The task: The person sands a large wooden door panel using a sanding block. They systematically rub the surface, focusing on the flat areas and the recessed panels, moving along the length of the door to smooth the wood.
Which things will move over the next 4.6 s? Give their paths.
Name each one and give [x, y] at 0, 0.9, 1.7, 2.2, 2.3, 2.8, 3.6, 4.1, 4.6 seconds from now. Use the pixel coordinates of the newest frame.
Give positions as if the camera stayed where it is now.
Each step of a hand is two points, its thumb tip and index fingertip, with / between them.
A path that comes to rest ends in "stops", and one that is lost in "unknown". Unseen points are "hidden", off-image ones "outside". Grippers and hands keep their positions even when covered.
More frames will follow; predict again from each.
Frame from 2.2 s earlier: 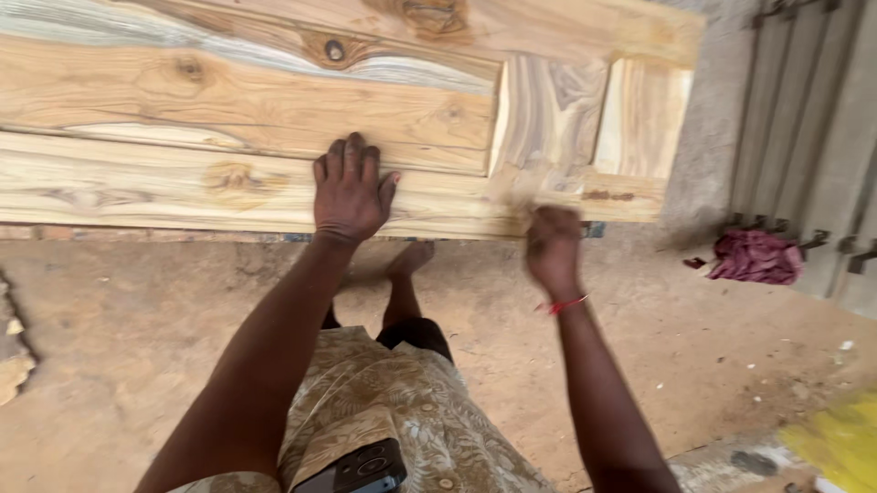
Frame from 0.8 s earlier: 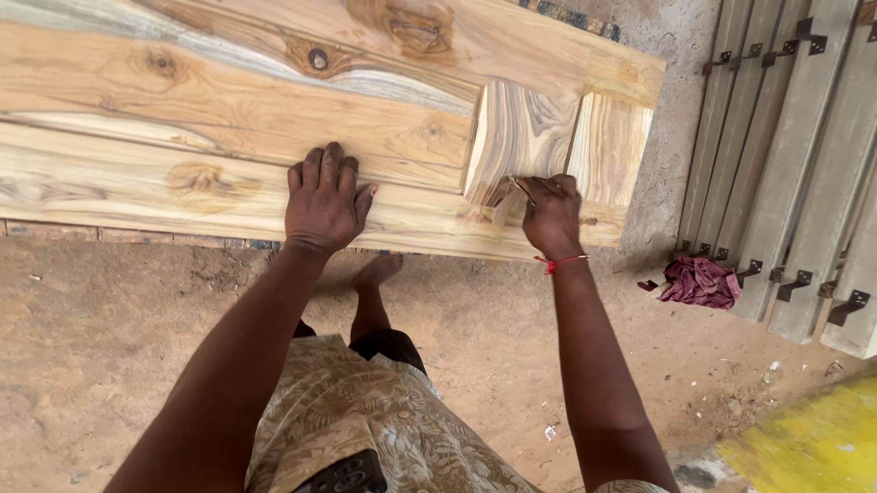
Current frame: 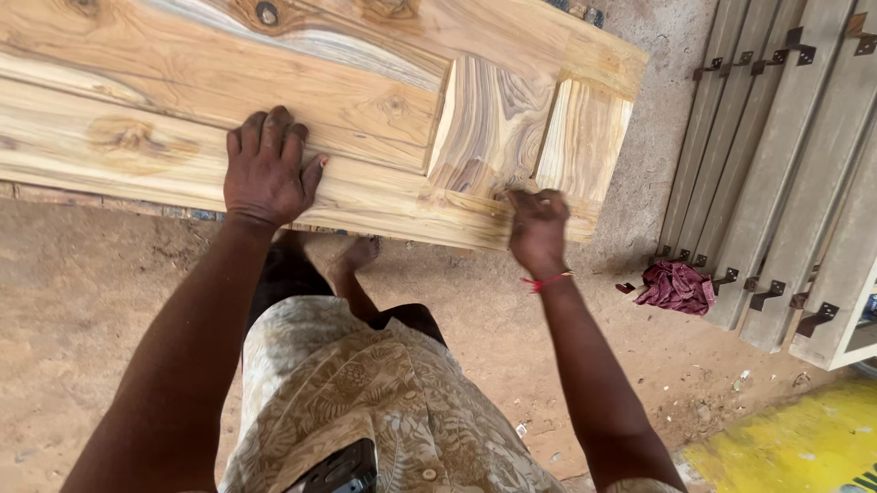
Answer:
small flat tan and silver sanding tool: [510, 194] [511, 202] [514, 175] [518, 178] [505, 200] [503, 169] [515, 197] [486, 167] [474, 171]
right hand: [520, 204]/[506, 191] [522, 216]/[507, 197] [534, 182]/[517, 173] [529, 192]/[514, 168] [516, 219]/[508, 196] [522, 182]/[504, 162] [529, 206]/[503, 198] [504, 178]/[482, 156] [493, 176]/[467, 163]

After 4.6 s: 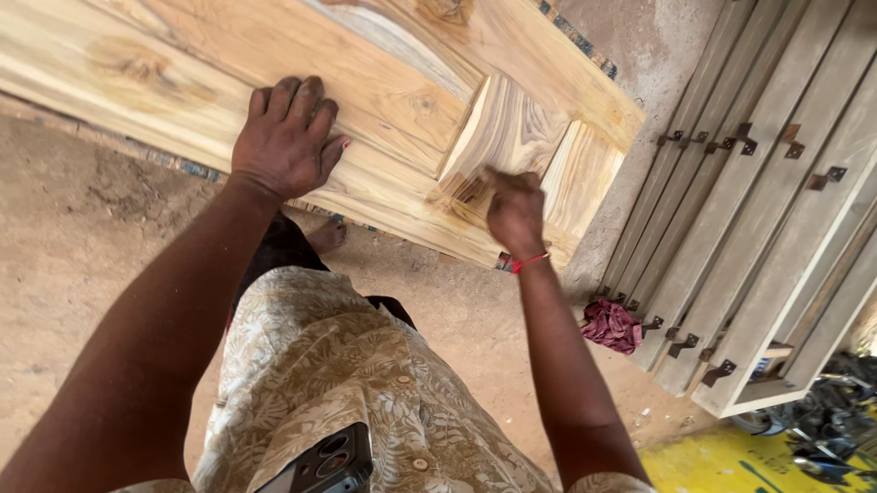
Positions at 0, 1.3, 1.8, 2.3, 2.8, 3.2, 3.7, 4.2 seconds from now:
small flat tan and silver sanding tool: [485, 177] [461, 189] [440, 207] [416, 213] [427, 204] [499, 248] [484, 251] [507, 231]
right hand: [502, 185]/[480, 168] [475, 199]/[456, 188] [455, 222]/[433, 207] [431, 229]/[414, 215] [462, 231]/[427, 221] [507, 253]/[487, 246] [503, 255]/[484, 243] [513, 247]/[497, 230]

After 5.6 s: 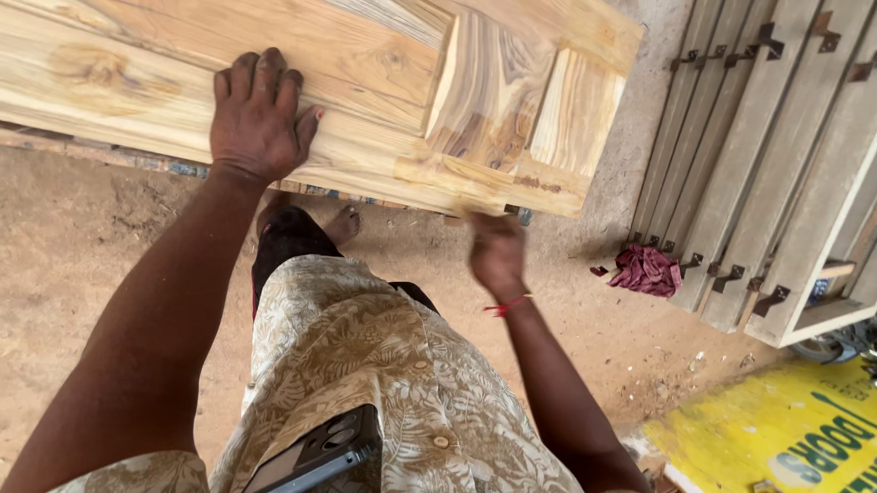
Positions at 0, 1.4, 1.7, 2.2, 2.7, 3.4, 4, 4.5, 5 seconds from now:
small flat tan and silver sanding tool: [470, 215] [498, 42] [518, 44] [515, 59] [516, 63] [456, 27] [440, 20] [453, 20] outside
left hand: [315, 107]/[286, 73] [309, 126]/[281, 89] [303, 117]/[283, 86] [312, 28]/outside [310, 36]/[280, 3] stops
right hand: [485, 220]/[463, 206] [511, 57]/[499, 39] [531, 52]/[517, 35] [529, 77]/[516, 56] [526, 88]/[512, 65] [464, 40]/[454, 19] [462, 38]/[440, 7] [480, 31]/[452, 5] [509, 9]/outside

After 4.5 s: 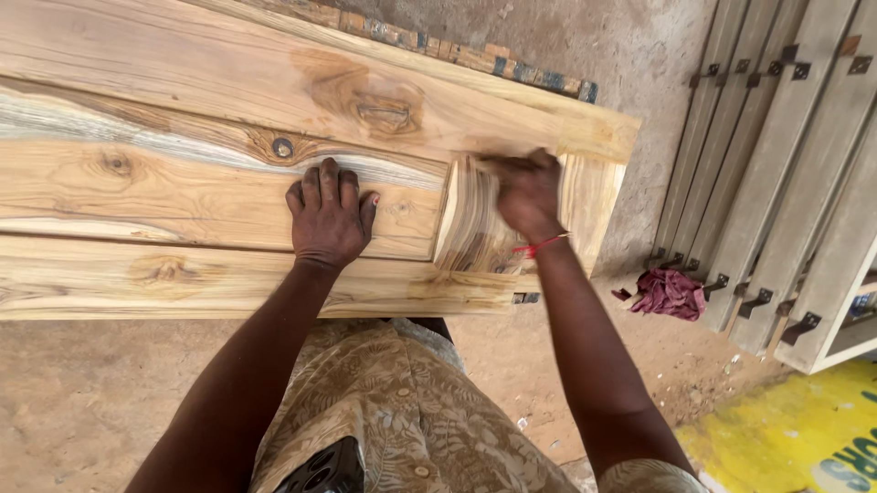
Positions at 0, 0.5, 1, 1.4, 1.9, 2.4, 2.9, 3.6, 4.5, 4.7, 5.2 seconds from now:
small flat tan and silver sanding tool: [488, 163] [528, 130] [527, 124] [539, 126] [550, 141] [517, 161] [503, 154] [501, 264] [594, 136] [580, 136] [550, 266]
left hand: [373, 193]/[345, 169] [372, 196]/[343, 172] [370, 195]/[341, 171] [372, 195]/[342, 169] [373, 190]/[342, 165] [372, 189]/[342, 163] [371, 188]/[341, 162] [364, 184]/[333, 154] [109, 348]/[100, 341] [76, 392]/[67, 396] [126, 319]/[119, 325]
right hand: [513, 171]/[487, 151] [538, 145]/[517, 124] [536, 133]/[521, 112] [548, 140]/[532, 119] [561, 160]/[548, 137] [533, 174]/[521, 156] [519, 169]/[504, 150] [505, 271]/[505, 251] [590, 154]/[598, 134] [570, 156]/[570, 140] [556, 276]/[552, 259]

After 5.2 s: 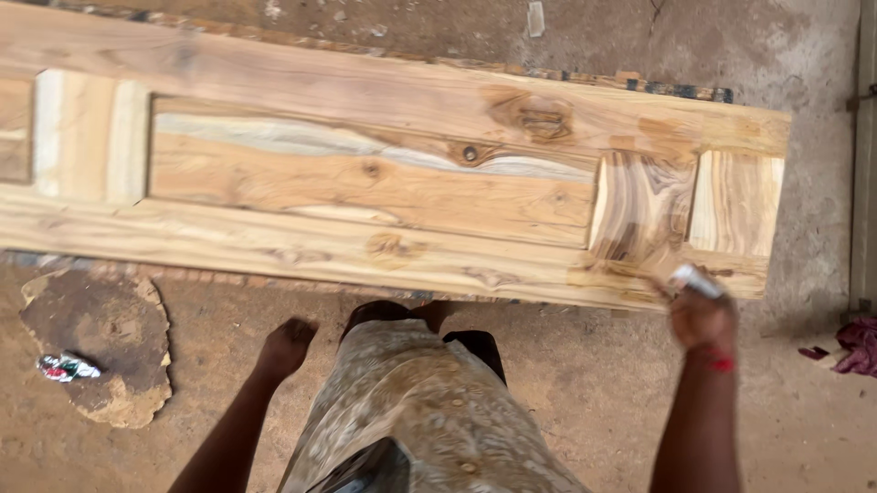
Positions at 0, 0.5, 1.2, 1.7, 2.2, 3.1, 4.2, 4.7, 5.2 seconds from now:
small flat tan and silver sanding tool: [684, 275] [484, 303] [365, 265] [344, 258] [357, 284] [341, 268] [355, 267] [381, 261] [290, 269]
left hand: [316, 321]/[309, 329] [199, 366]/[197, 373] [83, 384]/[85, 382] [41, 351]/[53, 345] [80, 339]/[78, 340] [96, 343]/[93, 346] [83, 340]/[82, 343] [91, 353]/[90, 356] [103, 298]/[119, 301]
right hand: [693, 284]/[685, 269] [484, 314]/[482, 289] [364, 270]/[364, 247] [353, 269]/[340, 247] [360, 284]/[367, 273] [344, 274]/[334, 260] [357, 275]/[344, 262] [383, 269]/[378, 253] [298, 279]/[286, 261]

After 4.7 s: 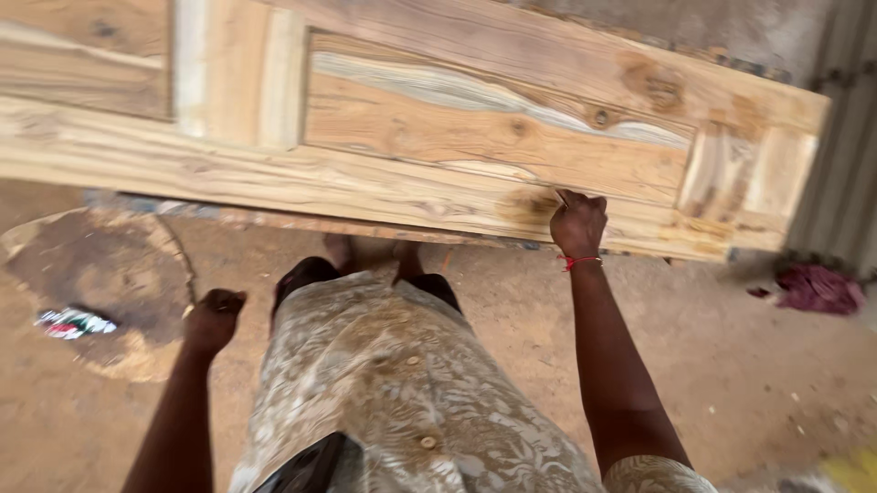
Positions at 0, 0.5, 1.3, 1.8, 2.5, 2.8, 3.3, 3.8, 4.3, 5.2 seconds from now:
small flat tan and silver sanding tool: [562, 199] [490, 206] [426, 179] [401, 195] [319, 294] [327, 307] [373, 298] [372, 258] [369, 211] [356, 204]
left hand: [247, 295]/[237, 298] [321, 234]/[326, 238] [247, 195]/[231, 166] [152, 283]/[152, 260] [108, 246]/[104, 193] [215, 235]/[243, 192] [275, 251]/[285, 193] [196, 253]/[190, 223] [144, 212]/[135, 185] [144, 210]/[136, 184]
right hand: [565, 207]/[557, 191] [499, 215]/[487, 198] [423, 187]/[421, 170] [397, 200]/[401, 185] [322, 303]/[330, 292] [329, 315]/[338, 303] [374, 307]/[381, 296] [372, 266]/[383, 258] [355, 216]/[370, 211] [347, 216]/[356, 218]

